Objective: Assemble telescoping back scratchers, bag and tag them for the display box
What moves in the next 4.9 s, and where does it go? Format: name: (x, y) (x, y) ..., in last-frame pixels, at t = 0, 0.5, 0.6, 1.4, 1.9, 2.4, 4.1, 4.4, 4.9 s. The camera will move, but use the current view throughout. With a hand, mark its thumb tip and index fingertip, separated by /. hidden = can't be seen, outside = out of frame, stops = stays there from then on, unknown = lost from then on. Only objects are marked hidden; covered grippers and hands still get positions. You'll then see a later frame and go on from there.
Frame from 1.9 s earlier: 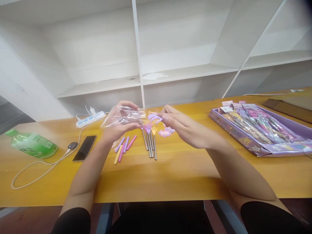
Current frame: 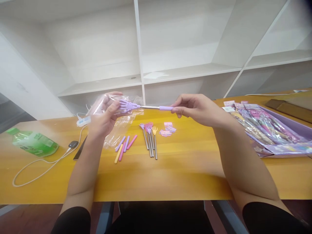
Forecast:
purple back scratcher: (150, 107) (149, 106) (149, 106) (147, 110) (135, 114) (120, 116) (117, 118) (119, 115) (124, 110)
clear plastic bag: (108, 106) (112, 108) (111, 109) (102, 113) (100, 117) (107, 116) (112, 116) (116, 114) (121, 107)
left hand: (120, 101)/(121, 95) (130, 103)/(129, 101) (132, 104)/(132, 103) (138, 108)/(145, 108) (142, 109)/(149, 111) (143, 110)/(151, 112) unknown
right hand: (169, 109)/(173, 112) (167, 106)/(171, 106) (167, 106)/(171, 106) (163, 110)/(173, 108) (157, 118)/(163, 111) (161, 114)/(159, 117) (149, 124)/(154, 112) (147, 126)/(159, 123) (151, 123)/(157, 134)

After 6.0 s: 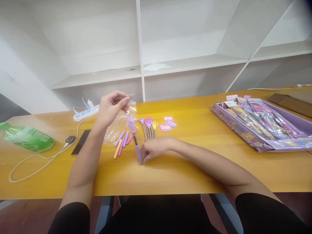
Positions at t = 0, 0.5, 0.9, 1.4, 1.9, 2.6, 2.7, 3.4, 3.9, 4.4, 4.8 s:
purple back scratcher: (135, 139) (133, 139) (135, 139) (135, 143) (134, 145) (133, 145) (134, 145) (133, 147) (142, 144) (139, 140) (139, 137)
clear plastic bag: (133, 130) (131, 130) (134, 129) (134, 133) (134, 136) (133, 137) (133, 137) (132, 138) (142, 135) (138, 134) (139, 131)
small purple label card: (172, 124) (172, 124) (173, 123) (170, 121) hidden (114, 124) (116, 125) (120, 125) (130, 117) (125, 114) (130, 111)
left hand: (132, 99)/(128, 99) (129, 99)/(128, 94) (128, 100)/(132, 101) (130, 104)/(137, 105) (132, 108)/(137, 104) (129, 105)/(136, 101) (129, 105)/(136, 101) (128, 103)/(134, 99) (144, 123)/(141, 101) (141, 117)/(142, 109) (142, 119)/(144, 108)
right hand: (144, 167)/(146, 164) (169, 123)/(174, 121) (173, 127)/(175, 125) (174, 119)/(175, 119) (157, 107)/(161, 105) (146, 111)/(133, 116) (146, 113)/(131, 116) (139, 120)/(131, 114) (146, 101)/(141, 103) (145, 114)/(138, 117) (147, 117)/(147, 118)

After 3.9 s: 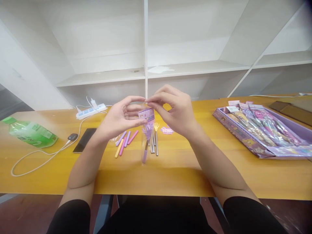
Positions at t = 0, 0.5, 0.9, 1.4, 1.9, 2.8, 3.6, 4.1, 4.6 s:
purple back scratcher: (147, 143) (143, 139) (143, 137) (144, 135) (145, 136) (144, 136) (138, 132) (213, 107) hidden
clear plastic bag: (147, 135) (142, 134) (143, 131) (146, 130) (146, 132) (145, 132) (138, 126) (211, 97) hidden
small purple label card: (146, 115) (142, 111) (145, 109) (148, 111) (151, 116) (151, 115) (136, 108) (205, 74) hidden
left hand: (149, 123)/(147, 102) (146, 117)/(146, 109) (147, 119)/(148, 109) (148, 121)/(153, 110) (151, 120)/(147, 121) (148, 121)/(145, 121) (136, 113)/(138, 109) (133, 109)/(135, 105) (134, 112)/(137, 111)
right hand: (152, 102)/(147, 104) (150, 115)/(144, 117) (152, 117)/(152, 118) (145, 115)/(143, 106) (142, 119)/(145, 120) (147, 121)/(148, 122) (135, 141)/(135, 139) (211, 103)/(208, 95) (244, 113)/(249, 110)

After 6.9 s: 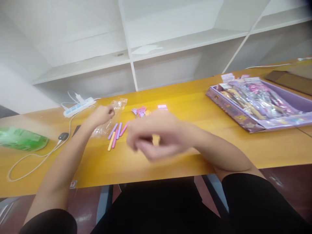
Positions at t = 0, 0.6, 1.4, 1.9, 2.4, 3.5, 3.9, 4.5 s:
yellow handle grip: (111, 141) (110, 141) (105, 94) (87, 92) (76, 78) (82, 84) (87, 84) (95, 86)
telescoping rod with yellow claw: (148, 114) (147, 127) (171, 60) (181, 43) (163, 41) (151, 70) (154, 70) (151, 74)
left hand: (111, 116)/(111, 118) (109, 145)/(109, 141) (99, 97)/(105, 103) (78, 100)/(92, 96) (77, 84)/(85, 77) (80, 85)/(86, 80) (87, 89)/(93, 81) (95, 87)/(103, 82)
right hand: (133, 132)/(134, 138) (145, 121)/(147, 116) (175, 44)/(177, 50) outside/(209, 17) (192, 17)/(186, 19) (168, 68)/(171, 68) (169, 68)/(173, 69) (159, 73)/(166, 74)

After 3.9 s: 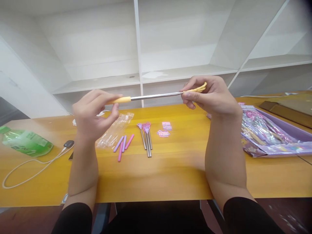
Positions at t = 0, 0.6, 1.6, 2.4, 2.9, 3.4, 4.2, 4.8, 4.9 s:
yellow handle grip: (116, 101) (121, 102) (120, 107) (108, 110) (108, 107) (107, 106) (52, 96) (56, 93) (58, 93)
telescoping rod with yellow claw: (168, 94) (166, 97) (155, 103) (142, 106) (143, 104) (143, 103) (156, 84) (161, 79) (161, 79)
left hand: (115, 104)/(122, 99) (122, 103)/(128, 100) (123, 107)/(127, 106) (135, 109)/(132, 110) (136, 108)/(130, 108) (135, 106)/(130, 106) (75, 93)/(77, 96) (80, 91)/(66, 95) (81, 91)/(67, 96)
right hand: (182, 95)/(185, 95) (174, 98)/(178, 99) (166, 105)/(169, 89) (147, 107)/(147, 107) (148, 105)/(147, 106) (151, 101)/(149, 104) (223, 72)/(219, 74) (241, 66)/(233, 67) (240, 67)/(232, 67)

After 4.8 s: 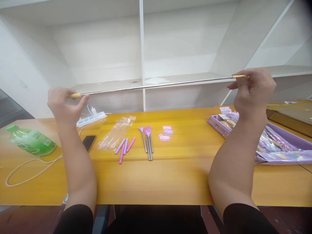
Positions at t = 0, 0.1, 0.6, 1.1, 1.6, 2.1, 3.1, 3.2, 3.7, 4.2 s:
yellow handle grip: (72, 96) (73, 96) (75, 97) (123, 103) (122, 104) (122, 104) (117, 103) (116, 102) (86, 95) (81, 95)
telescoping rod with yellow claw: (163, 84) (163, 85) (164, 85) (150, 100) (146, 103) (147, 104) (145, 103) (145, 103) (146, 92) (174, 84)
left hand: (89, 95)/(75, 97) (89, 94)/(76, 98) (88, 99)/(79, 100) (135, 101)/(127, 104) (141, 105)/(131, 106) (140, 105)/(130, 107) (134, 102)/(131, 103) (133, 101)/(130, 103) (102, 94)/(99, 96) (93, 94)/(91, 96)
right hand: (239, 76)/(231, 76) (238, 77)/(231, 76) (232, 83)/(225, 80) (165, 100)/(156, 99) (160, 105)/(150, 104) (158, 105)/(151, 106) (161, 105)/(152, 105) (163, 104)/(152, 104) (189, 94)/(179, 95) (246, 83)/(240, 78)

